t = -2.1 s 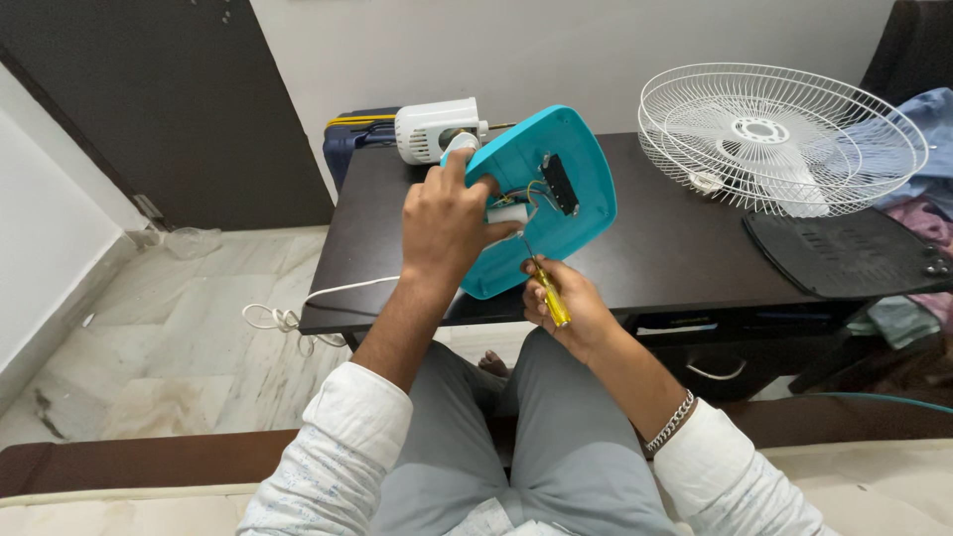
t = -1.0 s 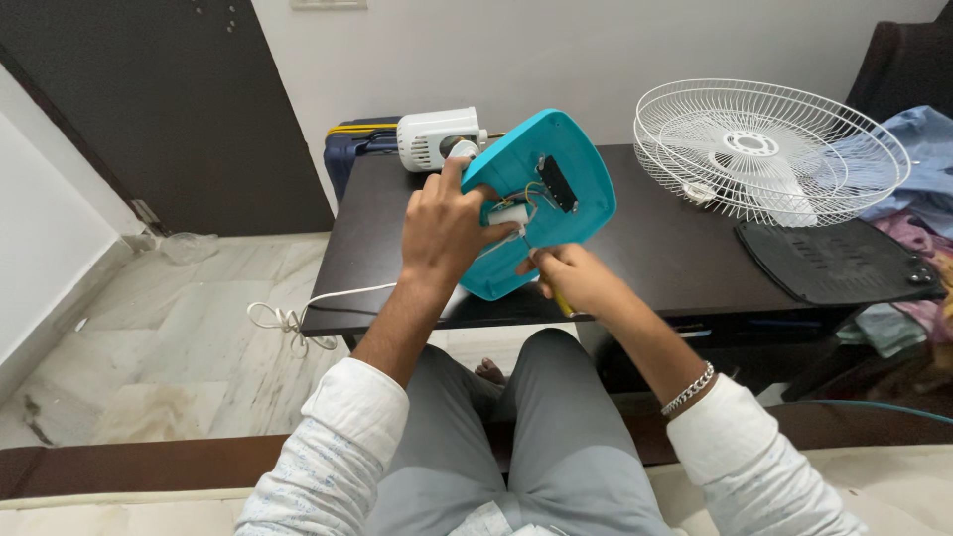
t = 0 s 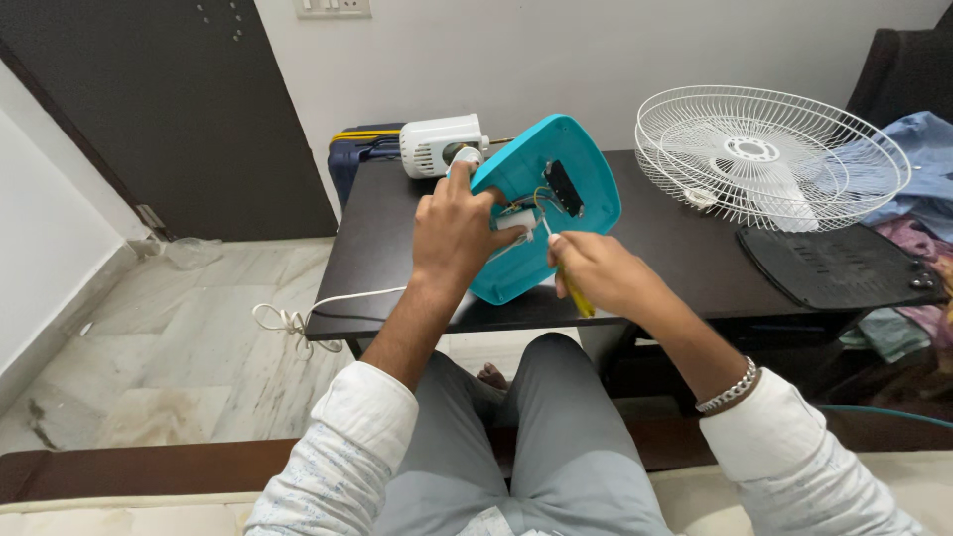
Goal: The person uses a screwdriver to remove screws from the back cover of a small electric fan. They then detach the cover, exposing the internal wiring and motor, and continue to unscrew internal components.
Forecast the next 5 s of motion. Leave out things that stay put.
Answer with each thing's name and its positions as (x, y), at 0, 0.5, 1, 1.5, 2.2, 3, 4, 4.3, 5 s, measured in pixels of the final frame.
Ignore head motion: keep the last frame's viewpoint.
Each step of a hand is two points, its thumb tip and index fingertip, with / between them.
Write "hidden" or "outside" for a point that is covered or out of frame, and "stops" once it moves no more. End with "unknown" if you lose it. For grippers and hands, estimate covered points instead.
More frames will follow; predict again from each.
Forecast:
teal and white table fan body: (539, 208) (540, 209) (541, 209) (541, 210) (538, 211) (511, 218) (510, 221) (512, 220) (528, 220)
yellow-handled screwdriver: (567, 277) (550, 300) (548, 296) (552, 297) (588, 245) (631, 182) (633, 211) (558, 270) (535, 307)
left hand: (520, 237)/(498, 203) (522, 235)/(498, 203) (523, 237)/(498, 204) (522, 235)/(498, 207) (524, 220)/(494, 207) (417, 184)/(389, 169) (348, 131)/(321, 117) (389, 123)/(362, 102) (509, 255)/(496, 212)
right hand: (559, 244)/(556, 272) (544, 269)/(536, 290) (542, 259)/(534, 282) (536, 255)/(528, 278) (547, 259)/(561, 274) (586, 195)/(621, 196) (626, 219)/(614, 220) (559, 278)/(548, 261) (534, 276)/(520, 295)

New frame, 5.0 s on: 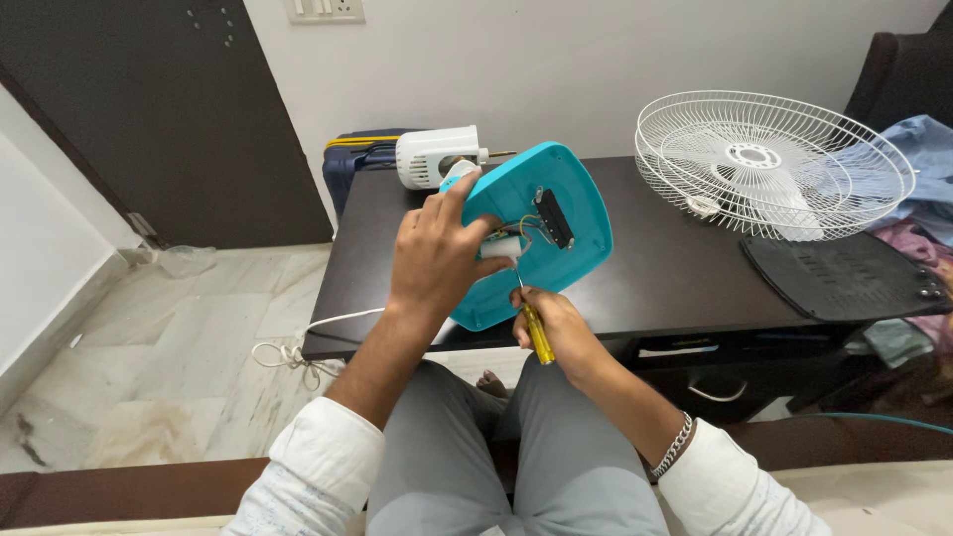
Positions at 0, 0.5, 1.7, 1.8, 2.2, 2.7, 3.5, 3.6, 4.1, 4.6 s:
teal and white table fan body: (523, 234) (523, 233) (541, 228) (540, 229) (541, 227) (520, 223) (522, 225) (523, 224) (523, 226) (534, 226)
yellow-handled screwdriver: (532, 322) (535, 323) hidden hidden (532, 278) (561, 339) (532, 315) (531, 315) (530, 315) (544, 312)
left hand: (503, 270)/(489, 226) (508, 273)/(487, 225) (519, 254)/(515, 221) (522, 251)/(511, 220) (520, 260)/(509, 228) (496, 251)/(484, 222) (501, 252)/(486, 223) (501, 251)/(485, 223) (501, 252)/(486, 224) (511, 252)/(499, 227)
right hand: (530, 290)/(515, 310) (530, 293)/(519, 313) (546, 308)/(544, 316) (550, 312)/(549, 319) (539, 292)/(555, 310) (555, 303)/(545, 330) (526, 279)/(519, 302) (523, 281)/(514, 303) (522, 279)/(511, 298) (532, 275)/(514, 289)

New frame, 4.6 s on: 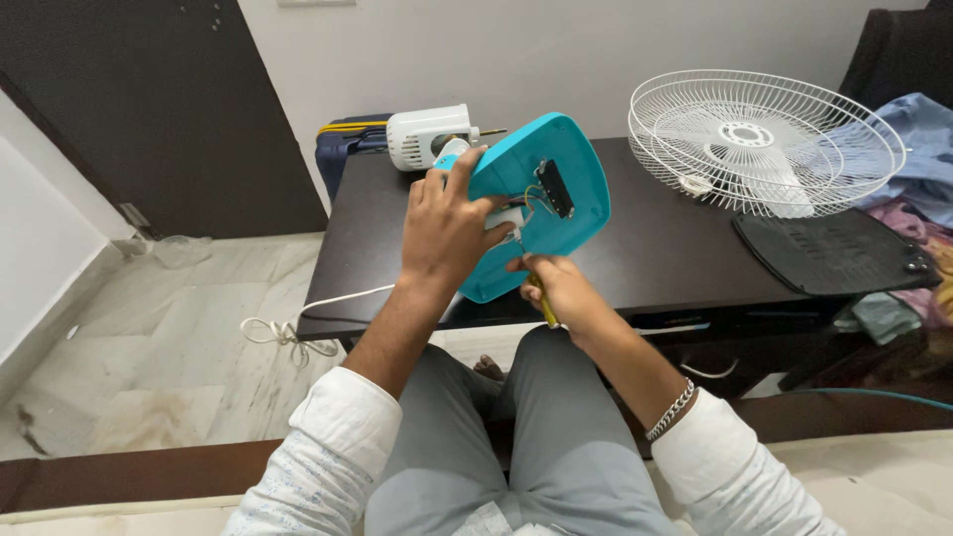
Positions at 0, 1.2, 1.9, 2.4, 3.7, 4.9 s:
teal and white table fan body: (530, 205) (519, 201) (504, 215) (499, 215) (486, 220) (486, 220)
yellow-handled screwdriver: (541, 292) (653, 165) (616, 213) (613, 223) (695, 284) (794, 255)
left hand: (508, 232)/(496, 207) (523, 238)/(527, 235) (524, 251)/(507, 243) (515, 261)/(503, 256) (648, 280)/(644, 275) (742, 265)/(749, 256)
right hand: (528, 255)/(510, 270) (596, 184)/(638, 174) (592, 215)/(608, 215) (587, 221)/(602, 230) (651, 290)/(644, 279) (764, 261)/(764, 250)

